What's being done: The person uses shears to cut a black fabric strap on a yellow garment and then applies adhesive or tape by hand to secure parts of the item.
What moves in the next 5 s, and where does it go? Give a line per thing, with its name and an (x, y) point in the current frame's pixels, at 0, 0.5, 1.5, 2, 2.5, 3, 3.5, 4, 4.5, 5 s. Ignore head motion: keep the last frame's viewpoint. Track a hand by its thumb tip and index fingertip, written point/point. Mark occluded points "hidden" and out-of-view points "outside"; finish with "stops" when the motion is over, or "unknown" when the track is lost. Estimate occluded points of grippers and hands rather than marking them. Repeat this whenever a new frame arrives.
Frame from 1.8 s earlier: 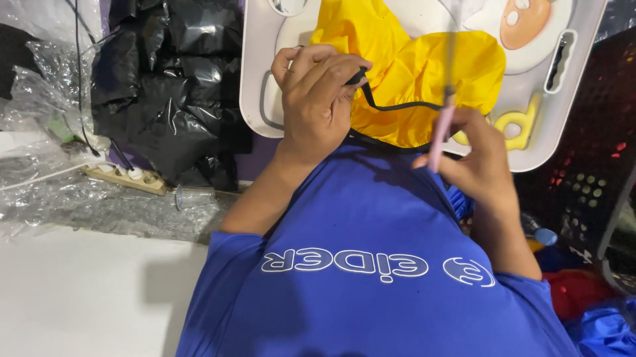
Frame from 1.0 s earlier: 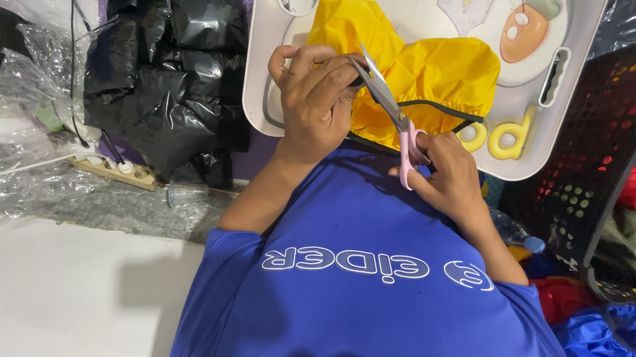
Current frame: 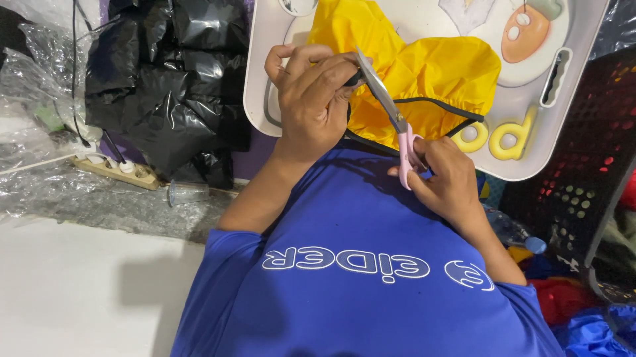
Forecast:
yellow fabric cover with black trim: (402, 77) (395, 77) (396, 77) (392, 75) (394, 76) (393, 77) (408, 76) (418, 77) (425, 75) (428, 73)
pink-handled shears: (399, 121) (426, 108) (408, 117) (446, 100) (508, 64) (527, 75) stops
left hand: (342, 72)/(359, 74) (342, 63)/(341, 60) (344, 67)/(355, 59) (325, 58)/(337, 54) (337, 65)/(342, 65) (337, 66)/(344, 69) (328, 52)/(332, 63) (381, 90)/(388, 95) (395, 103)/(397, 93) (388, 96)/(406, 102)
right hand: (395, 165)/(421, 163) (408, 167)/(430, 154) (396, 169)/(420, 158) (451, 144)/(451, 136) (515, 95)/(526, 93) (543, 74)/(534, 76) (397, 99)/(399, 103) (412, 97)/(412, 105) (413, 102)/(415, 103) (422, 98)/(428, 120)

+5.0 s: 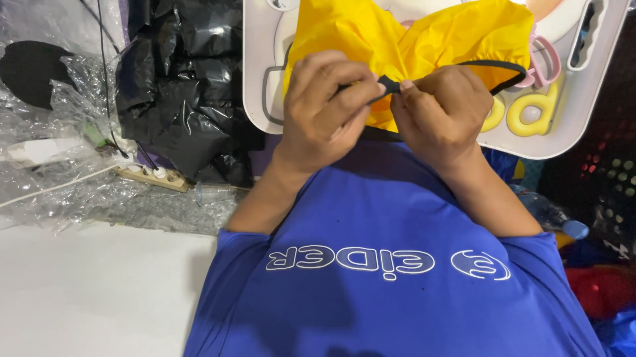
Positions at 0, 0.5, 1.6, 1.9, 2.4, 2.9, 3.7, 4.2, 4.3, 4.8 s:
yellow fabric cover with black trim: (405, 52) (407, 59) (397, 50) (374, 36) (350, 44) (328, 47) (287, 48) (278, 50) stops
pink-handled shears: (537, 40) (537, 40) (537, 40) (537, 40) (537, 40) (537, 40) (530, 16) (560, 46) (559, 58) (595, 71)
left hand: (364, 82)/(378, 87) (374, 94)/(377, 93) (295, 79)/(315, 69) (193, 55)/(188, 49) (162, 49)/(152, 41) (149, 49)/(125, 24) (102, 83)/(67, 60) (111, 71)/(87, 43) (122, 72)/(97, 42) (120, 66)/(90, 33)
right hand: (406, 79)/(416, 102) (410, 98)/(421, 103) (455, 87)/(446, 86) (553, 60)/(538, 71) (535, 64)/(522, 73) (436, 60)/(436, 44) (522, 67)/(534, 45) (535, 98)/(546, 77) (533, 107)/(553, 87) (461, 104)/(499, 66)

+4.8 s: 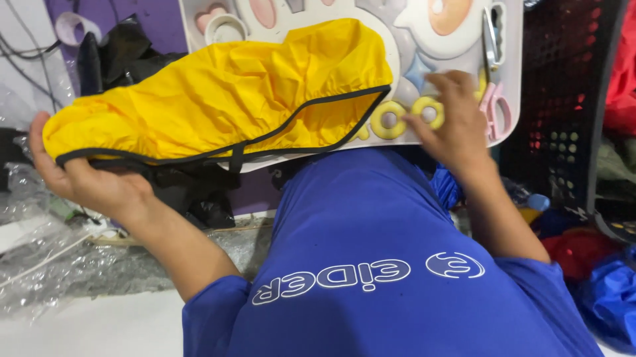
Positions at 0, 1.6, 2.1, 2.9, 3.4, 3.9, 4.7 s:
yellow fabric cover with black trim: (229, 99) hidden (318, 23) (348, 56) (344, 60) (340, 63) (331, 43)

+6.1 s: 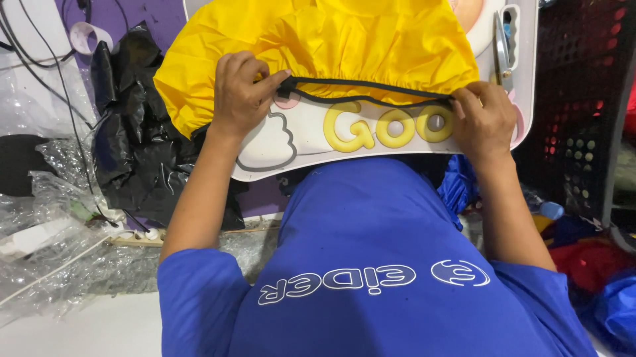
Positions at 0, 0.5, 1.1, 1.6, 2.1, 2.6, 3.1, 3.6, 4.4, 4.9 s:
yellow fabric cover with black trim: (323, 45) (320, 52) (320, 54) (318, 57) (315, 62) (314, 68) (312, 69) (314, 65) (322, 48) (332, 40)
left hand: (269, 75)/(289, 72) (270, 89)/(269, 88) (345, 106)/(348, 96) (349, 111)/(346, 110) (366, 122)/(345, 108) (359, 134)/(350, 109) (345, 130)/(353, 123) (349, 135)/(353, 118) (310, 13)/(318, 1) unknown
right hand: (461, 95)/(461, 94) (447, 104)/(441, 107) (443, 117)/(442, 122) (441, 129)/(440, 134) (435, 57)/(437, 59) (448, 61)/(451, 61) (459, 62)/(465, 61) (375, 134)/(376, 117) (394, 105)/(377, 95) (381, 130)/(381, 103)

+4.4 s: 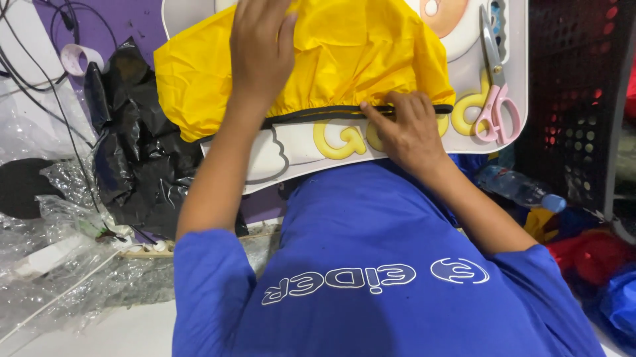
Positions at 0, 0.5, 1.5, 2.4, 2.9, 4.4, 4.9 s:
yellow fabric cover with black trim: (303, 61) (315, 50) (312, 53) (284, 61) (283, 61) (272, 71) (271, 74)
small green square pad: hidden hidden hidden hidden (567, 69) (342, 29) outside
right hand: (383, 112)/(364, 104) (372, 137)/(369, 110) (501, 78)/(507, 80) (528, 99)/(521, 99) (565, 100)/(560, 77) (349, 32)/(344, 27) outside

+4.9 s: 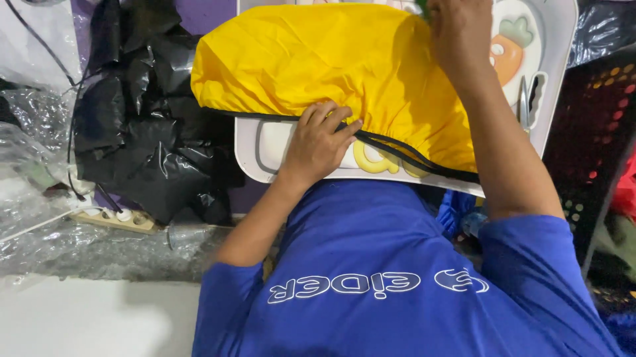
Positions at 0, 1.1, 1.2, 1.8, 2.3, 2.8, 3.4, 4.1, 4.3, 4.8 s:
yellow fabric cover with black trim: (343, 74) (374, 74) (374, 72) (370, 77) (367, 75) (370, 65) (365, 72) (368, 69) (362, 70) (370, 69)
small green square pad: (425, 8) (421, 46) (418, 41) (361, 42) (371, 36) (365, 21) (359, 4) (310, 17) (294, 18) (253, 18)
left hand: (353, 137)/(360, 122) (322, 110)/(322, 80) (323, 113)/(324, 78) (306, 91)/(318, 84) (300, 84)/(311, 74) (308, 96)/(315, 76) (296, 79)/(301, 79) (290, 92)/(293, 93) (287, 91)/(295, 93) (292, 99)/(299, 93)
right hand: (436, 21)/(431, 20) (425, 48)/(425, 41) (420, 46)/(418, 41) (370, 45)/(366, 42) (376, 38)/(374, 33) (381, 5)/(377, 13) (372, 3)/(370, 4) (334, 25)/(332, 27) outside (240, 30)/(238, 24)

